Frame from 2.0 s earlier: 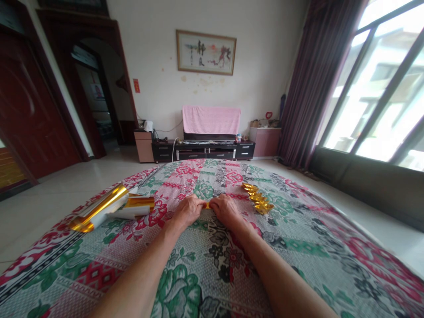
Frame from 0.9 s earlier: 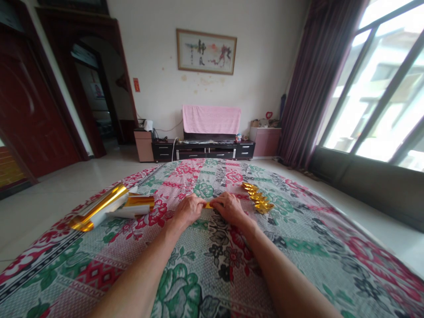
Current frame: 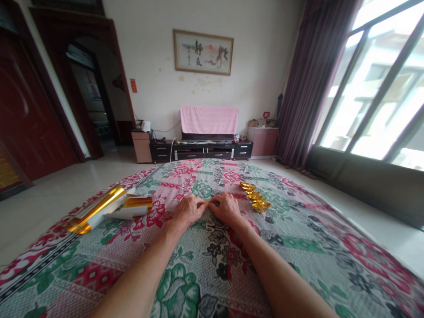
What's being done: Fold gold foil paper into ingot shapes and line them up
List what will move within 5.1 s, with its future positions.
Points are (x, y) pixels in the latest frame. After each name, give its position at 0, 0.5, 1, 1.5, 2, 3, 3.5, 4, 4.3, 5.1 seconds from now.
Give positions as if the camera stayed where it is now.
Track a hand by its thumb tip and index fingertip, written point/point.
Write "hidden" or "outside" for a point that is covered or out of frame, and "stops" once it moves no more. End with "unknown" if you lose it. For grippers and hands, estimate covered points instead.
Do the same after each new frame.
left hand: (206, 205)/(205, 205) (200, 205)/(205, 204) (202, 207)/(205, 206) (202, 200)/(201, 206) (205, 195)/(207, 201) (205, 197)/(208, 198) (204, 200)/(208, 194) (201, 198)/(207, 192) stops
right hand: (210, 203)/(210, 204) (210, 204)/(210, 204) (211, 204)/(210, 205) (210, 201)/(207, 200) (213, 196)/(208, 197) (215, 200)/(205, 197) (215, 199)/(207, 196) (211, 197)/(205, 192) stops

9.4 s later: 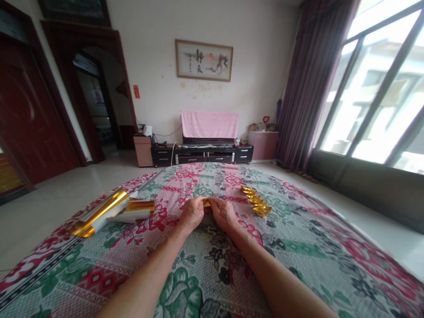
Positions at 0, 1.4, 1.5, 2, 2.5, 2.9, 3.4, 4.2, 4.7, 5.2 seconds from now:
left hand: (201, 201)/(207, 198) (201, 202)/(207, 199) (201, 201)/(206, 198) (200, 201)/(206, 198) (200, 201)/(206, 198) (200, 202)/(207, 198) (200, 201)/(208, 196) (200, 199)/(201, 190) (202, 200)/(206, 198) (200, 202)/(206, 202)

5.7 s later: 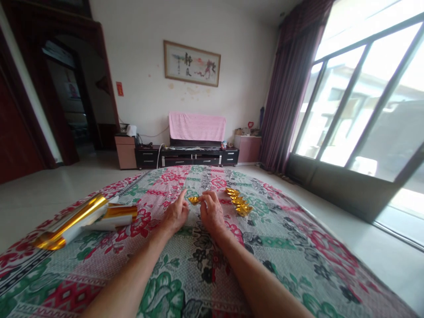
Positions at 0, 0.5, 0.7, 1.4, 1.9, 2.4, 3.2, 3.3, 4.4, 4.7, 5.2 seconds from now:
gold foil ingot: (194, 201) (213, 213) (235, 215) (247, 215) stops
left hand: (186, 205)/(187, 191) (200, 216)/(200, 216) (207, 220)/(210, 220) (239, 219)/(244, 211) (240, 220)/(243, 215) (240, 220)/(243, 217) (240, 221)/(244, 218) (240, 221)/(244, 218) (238, 220)/(243, 207) (225, 221)/(229, 219) (168, 215)/(173, 213)
right hand: (205, 202)/(199, 200) (223, 215)/(217, 214) (245, 219)/(239, 217) (257, 218)/(250, 216) (257, 218)/(250, 217) (257, 218)/(249, 217) (259, 221)/(252, 217) (259, 220)/(252, 218) (267, 217)/(258, 209) (242, 220)/(233, 220) (207, 229)/(200, 233)

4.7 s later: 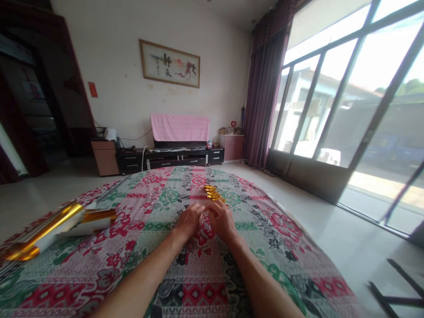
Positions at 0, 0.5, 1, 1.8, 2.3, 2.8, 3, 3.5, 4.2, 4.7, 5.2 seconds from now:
gold foil sheet with white back: hidden hidden hidden (116, 220) (141, 229) (168, 215) (166, 212) (164, 218) (165, 215) (180, 220) (183, 218)
left hand: (202, 214)/(205, 212) (148, 213)/(153, 211) (88, 214)/(97, 208) (98, 221)/(101, 218) (101, 220)/(100, 219) (127, 204)/(128, 201) (150, 205)/(154, 206) (163, 213)/(166, 212) (162, 207)/(166, 207) (172, 224)/(182, 219) (176, 229)/(185, 223)
right hand: (214, 211)/(206, 211) (184, 221)/(178, 226) (120, 224)/(115, 217) (116, 230)/(119, 231) (153, 226)/(154, 226) (175, 221)/(176, 217) (175, 220)/(176, 219) (173, 223)/(172, 226) (174, 220)/(169, 218) (191, 203)/(178, 211) (185, 210)/(186, 210)

